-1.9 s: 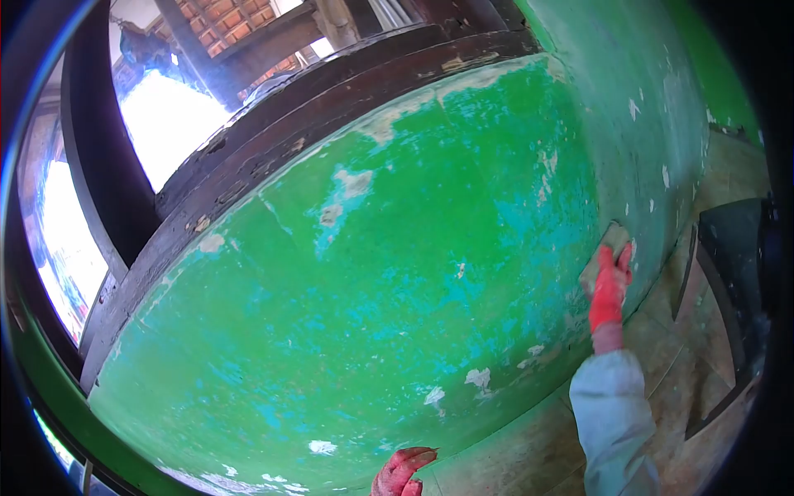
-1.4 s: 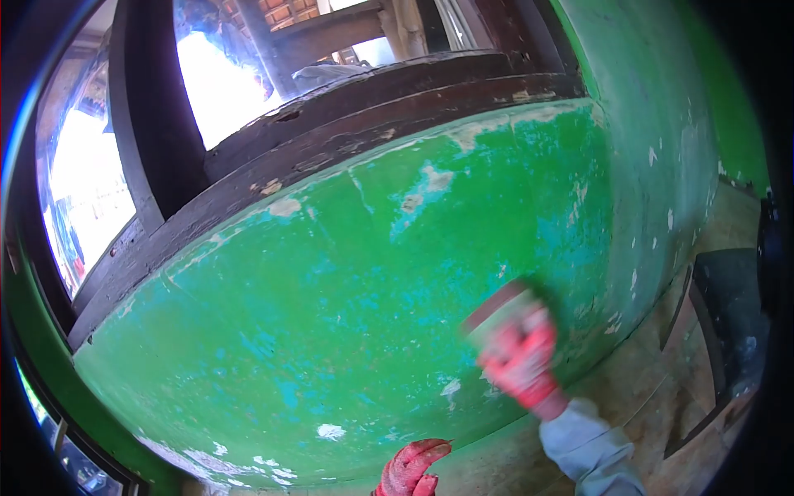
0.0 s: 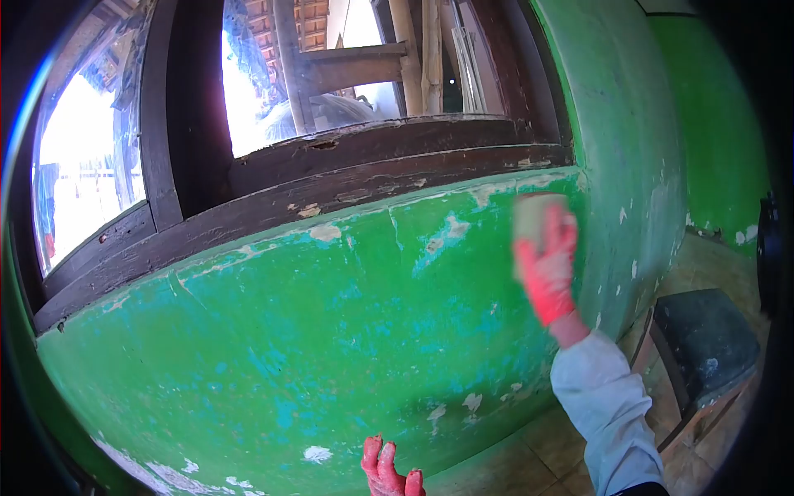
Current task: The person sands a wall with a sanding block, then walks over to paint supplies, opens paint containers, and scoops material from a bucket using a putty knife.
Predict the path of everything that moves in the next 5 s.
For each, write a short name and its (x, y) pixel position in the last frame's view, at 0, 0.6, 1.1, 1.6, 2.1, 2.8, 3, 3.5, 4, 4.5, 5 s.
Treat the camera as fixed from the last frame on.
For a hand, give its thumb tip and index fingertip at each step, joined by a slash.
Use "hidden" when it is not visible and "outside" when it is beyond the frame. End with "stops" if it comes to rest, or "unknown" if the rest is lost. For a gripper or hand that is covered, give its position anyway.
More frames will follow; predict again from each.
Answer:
sanding block: (538, 229) (539, 205) (425, 259) (376, 274) (568, 184) (444, 168) (359, 213) (192, 268) (254, 225) (418, 202) (363, 200)
left hand: (417, 471)/(388, 444) (426, 462)/(403, 438) unknown
right hand: (523, 241)/(552, 213) (516, 219)/(545, 178) (443, 292)/(453, 231) (399, 305)/(386, 256) (555, 179)/(589, 163) (435, 211)/(449, 149) (389, 257)/(370, 194) (227, 311)/(179, 264) (272, 267)/(240, 216) (392, 216)/(409, 152) (365, 247)/(372, 187)

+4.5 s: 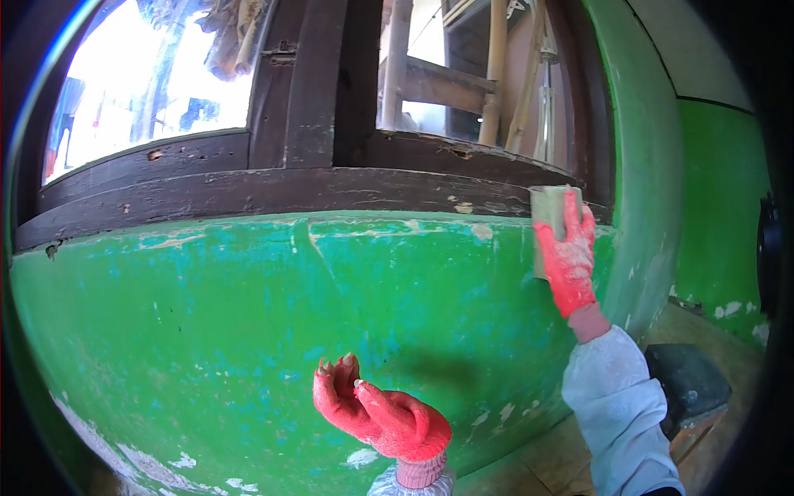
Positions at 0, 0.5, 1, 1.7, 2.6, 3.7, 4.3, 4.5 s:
sanding block: (555, 228) (526, 215) (557, 235) (590, 234) (576, 336) (552, 395) (549, 409) (489, 441)
left hand: (351, 392)/(314, 369) (400, 387)/(363, 364) (503, 350)/(479, 335) (558, 353)/(541, 327) (445, 426)/(437, 399) outside/(445, 486) (462, 493)/(448, 477) (474, 483)/(461, 467)
right hand: (527, 233)/(559, 190) (512, 252)/(539, 207) (553, 270)/(572, 226) (583, 263)/(598, 230) (560, 337)/(585, 319) (526, 412)/(555, 395) (532, 418)/(556, 406) (495, 445)/(515, 431)

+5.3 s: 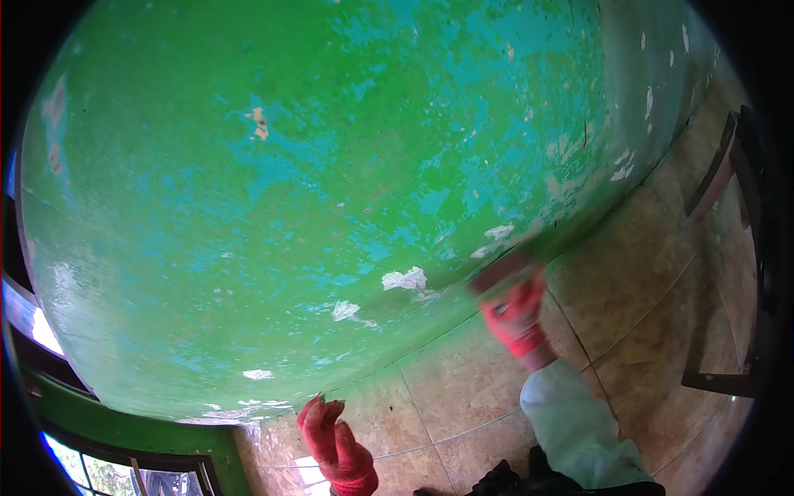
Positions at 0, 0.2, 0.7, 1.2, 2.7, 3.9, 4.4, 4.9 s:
sanding block: (505, 275) (567, 244) (586, 230) (591, 226) (403, 352) (332, 384) (327, 384) (282, 404)
left hand: (339, 427)/(319, 400) (331, 434)/(314, 408) (339, 433)/(340, 412) (344, 430)/(334, 404) (291, 470)/(274, 453) (254, 468)/(246, 460) stops
right hand: (487, 295)/(512, 267) (554, 244)/(587, 239) (588, 227)/(599, 229) (577, 224)/(596, 217) (418, 360)/(393, 364) (337, 387)/(326, 388) (338, 396)/(323, 394) (293, 413)/(279, 415)

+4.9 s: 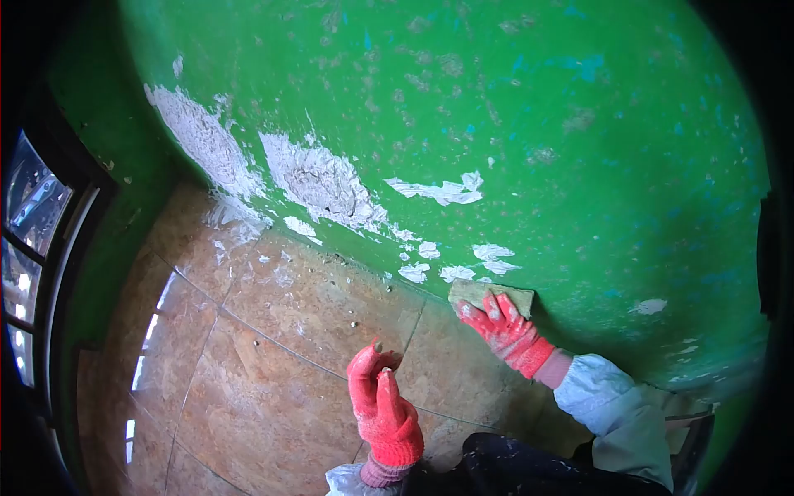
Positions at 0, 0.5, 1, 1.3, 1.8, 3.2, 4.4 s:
sanding block: (491, 299) (379, 253) (444, 280) (561, 333) (734, 209) (751, 295) hidden
left hand: (384, 378)/(375, 350) (328, 379)/(323, 353) (384, 384)/(378, 354) (466, 391)/(463, 361) (535, 420)/(539, 392) (700, 411)/(722, 384) unknown
right hand: (471, 315)/(452, 301) (371, 275)/(346, 256) (446, 299)/(423, 284) (551, 345)/(541, 333) (702, 272)/(729, 238) unknown

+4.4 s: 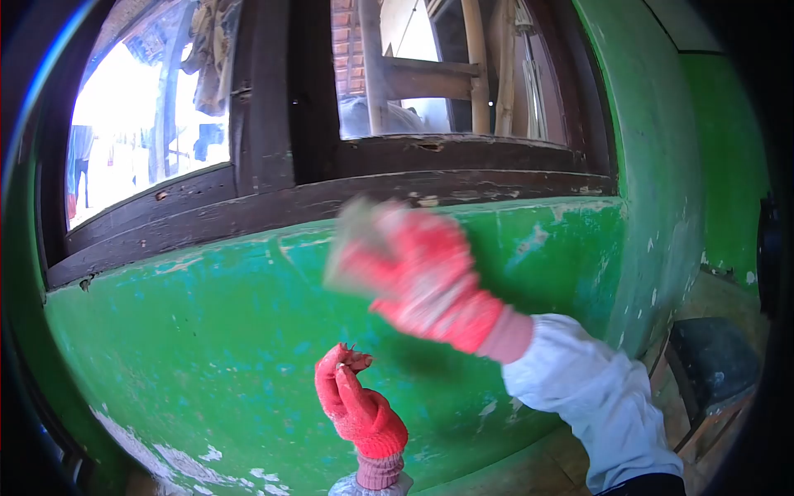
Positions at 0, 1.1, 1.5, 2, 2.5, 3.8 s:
sanding block: (365, 247) (624, 199) (511, 198) (428, 189) (541, 206) (573, 220)
left hand: (339, 372)/(338, 349) (397, 378)/(385, 354) (356, 406)/(347, 368) (243, 447)/(227, 409) (190, 467)/(181, 421) (263, 449)/(220, 415)
right hand: (391, 289)/(371, 243) (619, 193)/(638, 184) (509, 239)/(525, 184) (429, 230)/(434, 174) (511, 206)/(542, 165) (552, 218)/(581, 187)

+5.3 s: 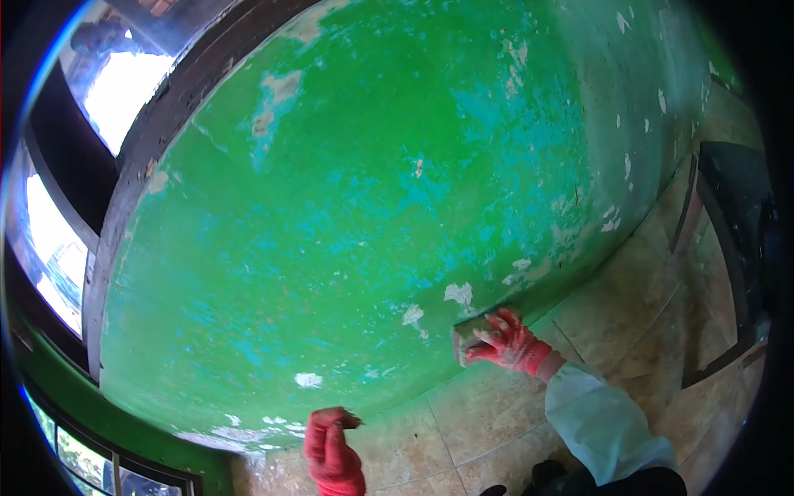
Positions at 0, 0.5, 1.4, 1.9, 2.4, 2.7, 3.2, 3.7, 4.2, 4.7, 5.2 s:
sanding block: (481, 336) (491, 303) (576, 226) (513, 293) (492, 303) (570, 222) (547, 228) (500, 262) (466, 287) (446, 315) (448, 324)
left hand: (336, 430)/(340, 416) (365, 416)/(376, 406) (366, 409)/(377, 399) (380, 406)/(391, 394) (409, 395)/(416, 383) (392, 396)/(403, 388) (369, 408)/(377, 398) (365, 419)/(376, 408) (359, 424)/(370, 412) (364, 427)/(375, 413) (377, 419)/(388, 403)
right hand: (486, 350)/(482, 338) (484, 317)/(503, 292) (545, 253)/(572, 232) (507, 310)/(521, 292) (482, 323)/(487, 301) (547, 238)/(575, 216) (522, 252)/(557, 221) (488, 294)/(496, 273) (469, 297)/(477, 285) (446, 330)/(445, 312) (462, 343)/(464, 323)

